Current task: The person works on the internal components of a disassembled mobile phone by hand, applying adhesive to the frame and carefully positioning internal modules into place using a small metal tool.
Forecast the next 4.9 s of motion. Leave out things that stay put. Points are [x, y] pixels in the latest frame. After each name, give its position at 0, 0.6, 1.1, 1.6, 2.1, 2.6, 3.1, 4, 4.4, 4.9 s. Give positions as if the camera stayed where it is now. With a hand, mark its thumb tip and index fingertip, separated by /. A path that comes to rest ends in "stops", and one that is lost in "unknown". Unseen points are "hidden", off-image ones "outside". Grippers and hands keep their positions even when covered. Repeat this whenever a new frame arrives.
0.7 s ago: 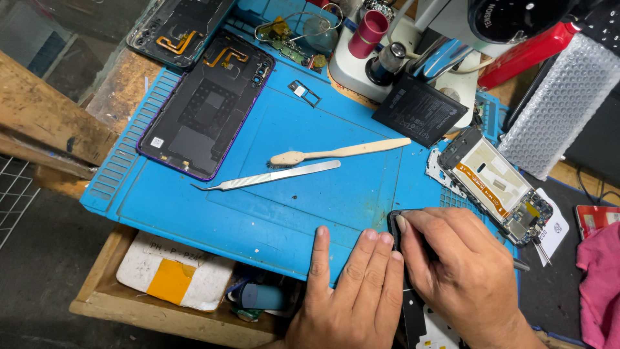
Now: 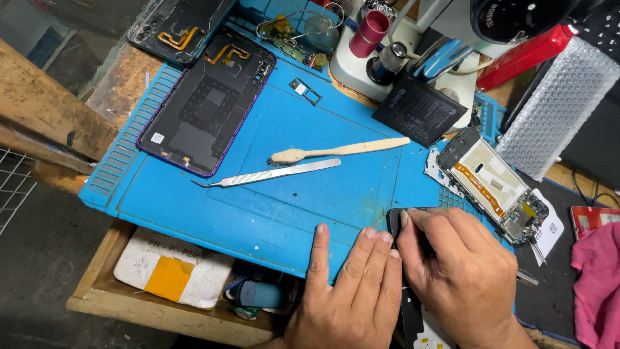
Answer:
slim silver metal hand tool: [525, 277] [524, 277] [523, 277] [519, 274] [516, 270] [531, 265] [546, 260] [544, 250] [544, 268] [541, 300]
left hand: [394, 284]/[389, 255] [395, 282]/[389, 256] [393, 284]/[388, 256] [393, 285]/[389, 254] [391, 285]/[387, 255] [393, 308]/[385, 255] outside/[393, 259] outside/[388, 237] outside/[387, 236] outside/[405, 256]
right hand: [402, 221]/[413, 219] [401, 222]/[411, 217] [403, 226]/[409, 216] [400, 223]/[408, 215] [400, 227]/[406, 213] [442, 230]/[439, 210] [418, 223]/[429, 216] [414, 239]/[419, 222] [415, 261]/[419, 243] [411, 295]/[411, 274]

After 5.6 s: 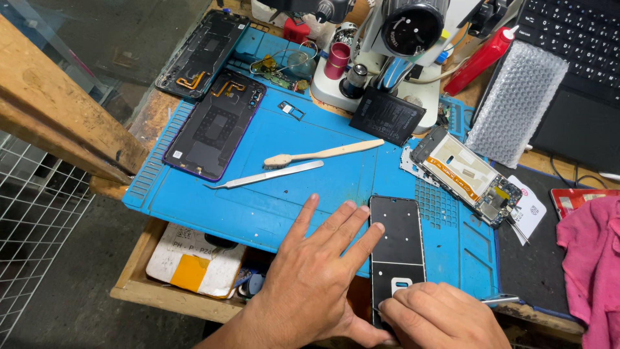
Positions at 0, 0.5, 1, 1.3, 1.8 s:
slim silver metal hand tool: [496, 300] [496, 218] [484, 225] [484, 225] [489, 267]
left hand: [391, 348]/[374, 230] outside/[365, 228] [390, 343]/[361, 228] [390, 341]/[359, 224] [389, 341]/[368, 224]
right hand: [394, 320]/[390, 303] [395, 201]/[399, 194] [382, 205]/[388, 199] [380, 207]/[385, 199] [393, 288]/[383, 263]

